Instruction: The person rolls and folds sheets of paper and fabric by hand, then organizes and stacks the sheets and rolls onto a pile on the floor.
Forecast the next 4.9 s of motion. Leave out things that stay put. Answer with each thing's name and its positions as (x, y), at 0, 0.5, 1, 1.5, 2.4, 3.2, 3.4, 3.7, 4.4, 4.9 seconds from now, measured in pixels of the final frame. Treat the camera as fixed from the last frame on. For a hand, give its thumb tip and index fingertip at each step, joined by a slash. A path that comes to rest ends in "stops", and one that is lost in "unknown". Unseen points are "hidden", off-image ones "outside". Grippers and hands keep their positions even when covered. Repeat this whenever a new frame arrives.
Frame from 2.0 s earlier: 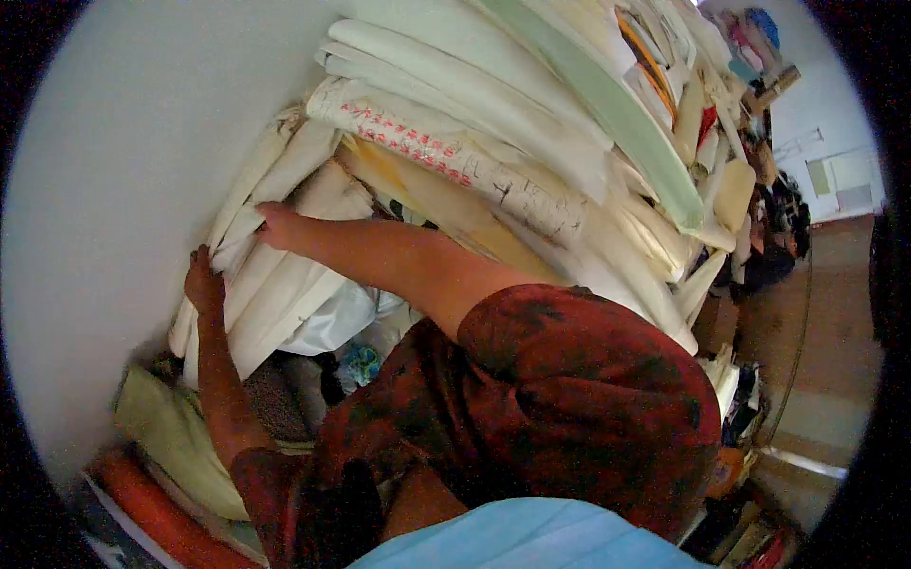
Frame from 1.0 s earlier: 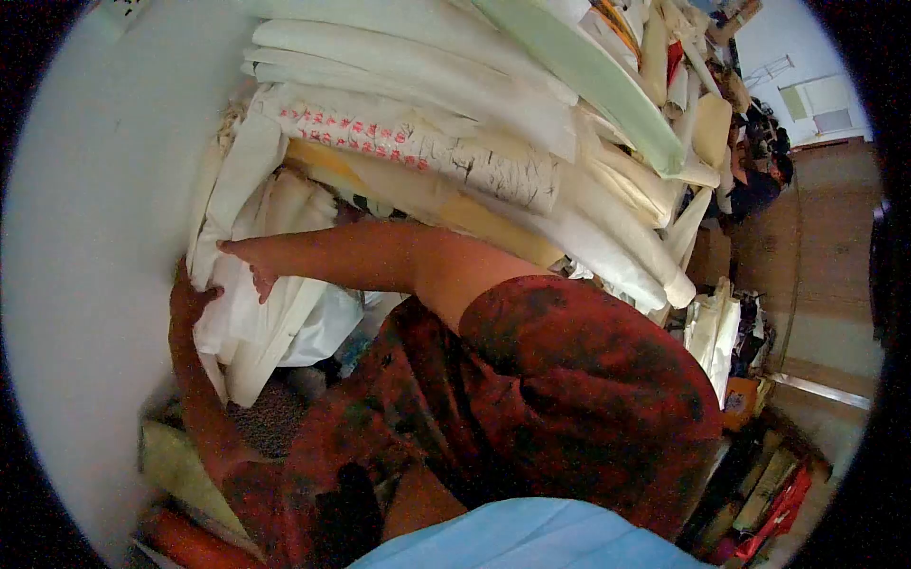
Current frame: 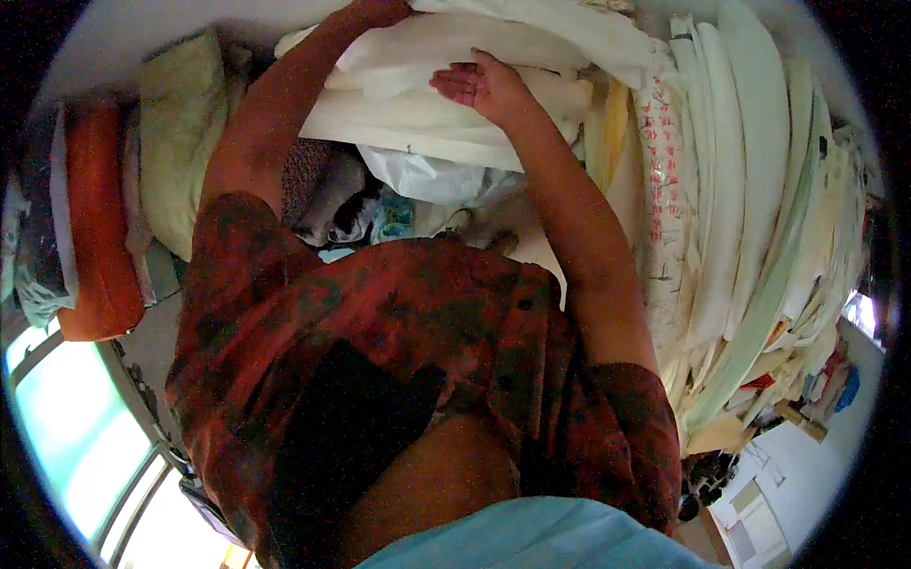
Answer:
loosely folded off-white sheet: (527, 14) outside outside (714, 64) (837, 291) hidden hidden hidden hidden hidden
wide folded white sheet: (434, 50) (434, 50) (434, 50) (434, 50) (434, 50) (434, 50) (434, 50) (512, 62) (522, 44) (541, 34)
left hand: (417, 8)/outside outside unknown
right hand: (471, 48)/(456, 63) (480, 22)/(470, 28) (487, 40)/(466, 28) unknown

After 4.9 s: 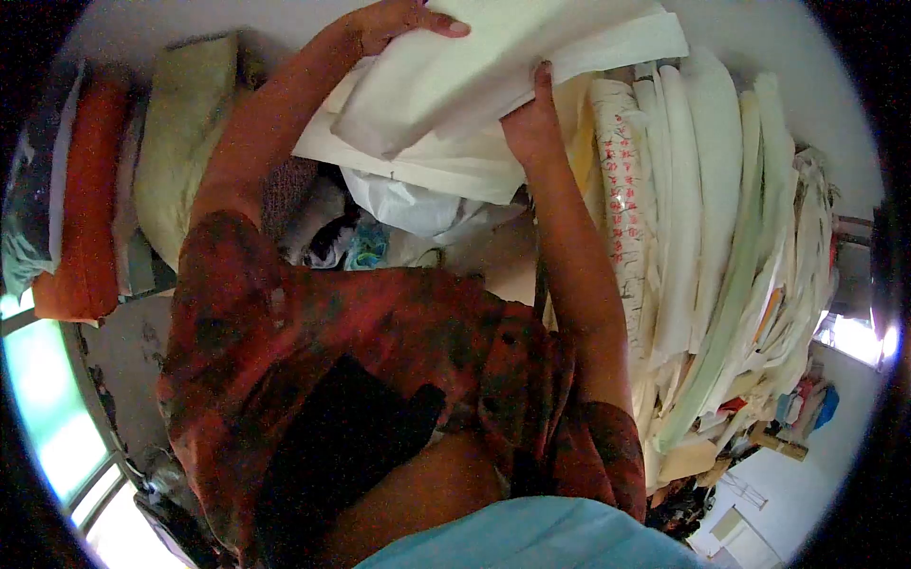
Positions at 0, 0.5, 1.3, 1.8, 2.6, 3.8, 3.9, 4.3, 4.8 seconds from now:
wide folded white sheet: (491, 64) (560, 87) (669, 180) (691, 227) (746, 227) (731, 272) (723, 269) (749, 266) (763, 285)
left hand: (459, 35)/(459, 24) (541, 90)/(528, 67) (670, 117)/(662, 138) (709, 209)/(687, 157) (727, 209)/(731, 166) (720, 276)/(730, 265) (722, 257)/(727, 256) (739, 248)/(737, 254) (765, 290)/(761, 285)
right hand: (544, 63)/(512, 54) (595, 104)/(574, 91) (737, 177)/(706, 163) (730, 225)/(707, 198) (748, 271)/(751, 246) (702, 308)/(750, 261) (684, 311)/(738, 263) (696, 324)/(741, 291) (746, 342)/(765, 320)

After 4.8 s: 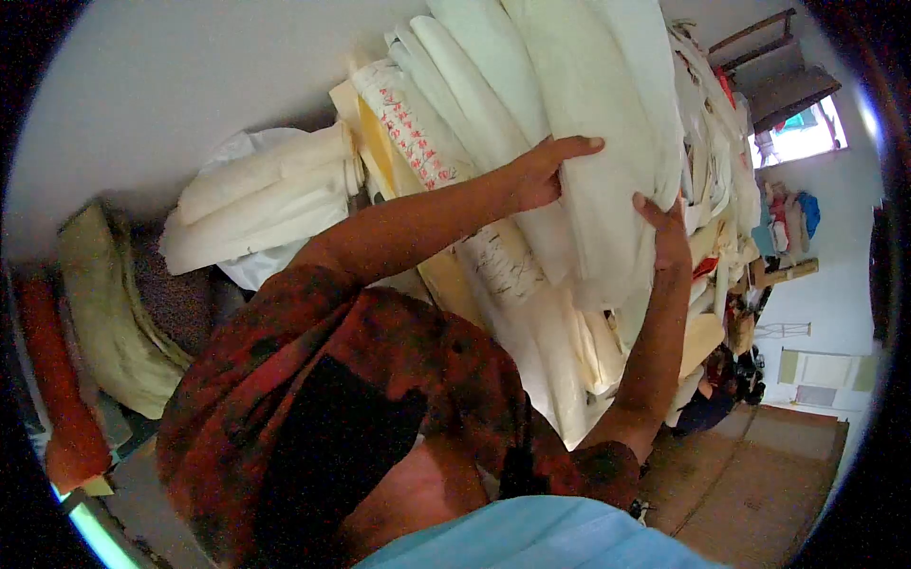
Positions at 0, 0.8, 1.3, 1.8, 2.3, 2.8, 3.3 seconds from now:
wide folded white sheet: (612, 142) (598, 45) (601, 59) (617, 28) stops
rolled cream sheet bundle: (263, 199) (263, 199) (263, 199) (263, 199) (294, 193) (293, 191) (308, 201)
left hand: (600, 142)/(610, 143) (587, 23)/(587, 6) (601, 12)/outside (284, 156)/(265, 124) (303, 201)/(292, 201) (302, 183)/(311, 178) (314, 202)/(326, 193)
right hand: (633, 198)/(647, 170) (678, 180)/(682, 166) (650, 180)/(662, 155) (559, 179)/(562, 153) (377, 123)/(373, 93) (350, 164)/(334, 133) (368, 187)/(347, 166)

